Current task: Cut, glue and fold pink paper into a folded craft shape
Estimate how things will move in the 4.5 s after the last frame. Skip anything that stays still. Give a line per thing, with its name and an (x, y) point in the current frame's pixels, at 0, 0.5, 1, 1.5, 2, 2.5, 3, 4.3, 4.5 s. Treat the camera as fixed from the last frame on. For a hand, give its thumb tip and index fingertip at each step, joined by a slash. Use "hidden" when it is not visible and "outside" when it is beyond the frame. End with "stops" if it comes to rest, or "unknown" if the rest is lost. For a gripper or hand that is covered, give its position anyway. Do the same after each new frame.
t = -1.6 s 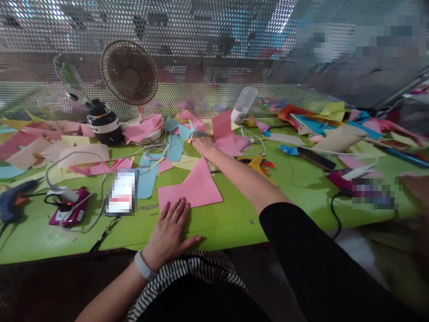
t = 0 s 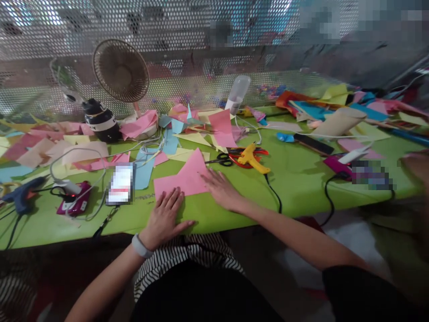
yellow glue gun: (251, 157) (251, 157) (251, 157) (251, 157) (251, 157) (251, 157) (251, 157) (284, 150) (288, 149)
left hand: (193, 224)/(185, 193) (195, 226)/(187, 194) (170, 232)/(167, 199) (206, 194)/(192, 203) (194, 197)/(177, 203) (168, 201)/(149, 209) (160, 200)/(139, 211) (197, 196)/(198, 176) (197, 196)/(197, 175)
right hand: (209, 188)/(197, 175) (190, 197)/(202, 198) (200, 198)/(212, 194) (201, 196)/(213, 193) (199, 196)/(213, 192) (210, 194)/(224, 190) (209, 193)/(224, 191) (288, 160)/(292, 152) (291, 159)/(297, 151)

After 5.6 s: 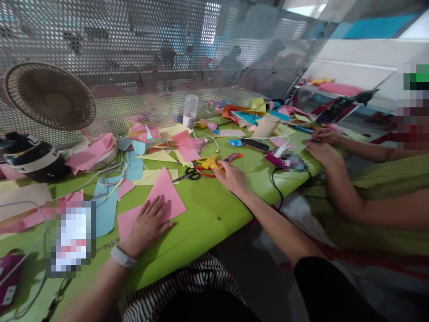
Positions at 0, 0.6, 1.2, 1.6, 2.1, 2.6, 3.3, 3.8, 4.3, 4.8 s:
yellow glue gun: (211, 164) (220, 167) stops
red and black utility knife: (232, 157) (236, 164) (204, 192) (199, 189) (202, 194) (199, 186) (203, 207) (202, 209) (208, 209) (206, 210)
left hand: (174, 225)/(170, 201) (174, 224)/(170, 200) (170, 215)/(167, 196) stops
right hand: (220, 168)/(219, 161) (242, 165)/(238, 161) (202, 191)/(208, 191) (193, 185)/(199, 182) (197, 194)/(200, 187) (194, 186)/(195, 181) (198, 206)/(196, 200) (198, 209)/(196, 202) (200, 209)/(201, 202) (198, 208)/(200, 202)

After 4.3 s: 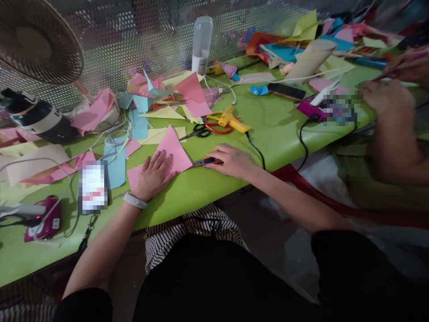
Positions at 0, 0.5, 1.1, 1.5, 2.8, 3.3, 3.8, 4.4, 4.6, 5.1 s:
red and black utility knife: (209, 161) (206, 161) (202, 161) (197, 164) (190, 168) (192, 166) (189, 166) (186, 167) (185, 170) (182, 174)
right hand: (204, 165)/(205, 159) (202, 165)/(205, 159) (198, 165)/(199, 161) (194, 168)/(195, 164) (186, 172)/(185, 167) (193, 170)/(188, 165) (191, 169)/(187, 165) (186, 171)/(182, 165) (186, 174)/(183, 169) (183, 177)/(179, 172)

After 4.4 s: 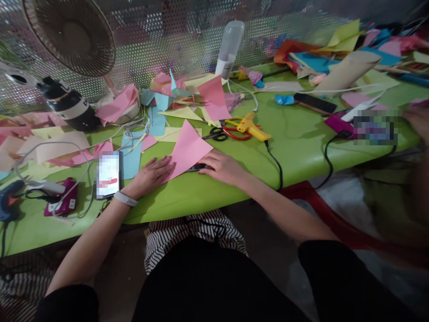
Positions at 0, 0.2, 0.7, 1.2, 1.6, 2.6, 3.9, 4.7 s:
large pink paper sheet: (185, 151) (185, 151) (186, 153) (184, 154) (185, 154) (186, 155) (187, 162) (191, 160)
red and black utility knife: (199, 166) (198, 170) (195, 173) (193, 174) (190, 174) (188, 175) (223, 158) (229, 152)
left hand: (169, 174)/(177, 165) (169, 175)/(176, 165) (169, 176)/(177, 166) (164, 177)/(169, 170) (163, 178)/(170, 171) (164, 185)/(170, 170) (176, 186)/(174, 169) (185, 153)/(172, 135)
right hand: (199, 171)/(195, 165) (198, 174)/(195, 169) (195, 176)/(192, 171) (193, 177)/(189, 171) (189, 179)/(185, 174) (189, 178)/(187, 173) (223, 162)/(224, 158) (225, 155)/(226, 151)

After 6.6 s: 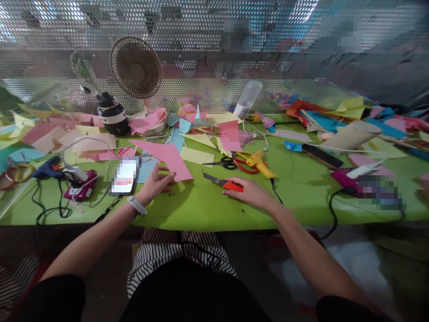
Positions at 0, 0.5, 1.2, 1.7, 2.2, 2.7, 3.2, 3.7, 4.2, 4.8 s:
large pink paper sheet: (166, 158) (181, 162) stops
red and black utility knife: (229, 184) (234, 186) (237, 187) (231, 183) (229, 182) (229, 180) (231, 178) (232, 178) (233, 177) (227, 175)
left hand: (175, 176)/(169, 172) (204, 167)/(199, 157) (199, 172)/(200, 169) (198, 172)/(198, 169) (203, 183)/(204, 166) (203, 186)/(204, 167) stops
right hand: (224, 192)/(223, 182) (231, 192)/(228, 185) (233, 192)/(230, 183) (226, 185)/(227, 182) (225, 184)/(225, 181) (227, 180)/(226, 180) (230, 180)/(227, 179) (232, 180)/(228, 179) (231, 178)/(228, 178) (226, 177)/(223, 176)

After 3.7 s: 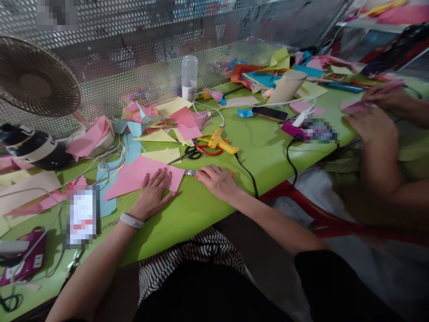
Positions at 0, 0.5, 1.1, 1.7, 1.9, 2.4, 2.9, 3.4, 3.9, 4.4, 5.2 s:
large pink paper sheet: (143, 176) (143, 176) (143, 176) (143, 177) (144, 177) (144, 179) (144, 181) (145, 193) (142, 196) (141, 195) (148, 170)
red and black utility knife: (199, 174) (199, 174) (194, 174) (194, 173) (194, 173) (192, 167) (190, 156) (158, 132) (167, 138) (177, 145) (177, 145)
pink paper strip: hidden hidden hidden hidden hidden hidden hidden (155, 182) (151, 150) (148, 141) (148, 141)
right hand: (200, 176)/(198, 174) (199, 174)/(197, 173) (194, 174)/(192, 174) (193, 174)/(191, 172) (193, 174)/(192, 172) (193, 172)/(191, 170) (188, 157)/(187, 155) (161, 138)/(157, 135) (148, 141)/(155, 143) (158, 168)/(164, 164) (160, 161)/(167, 156)

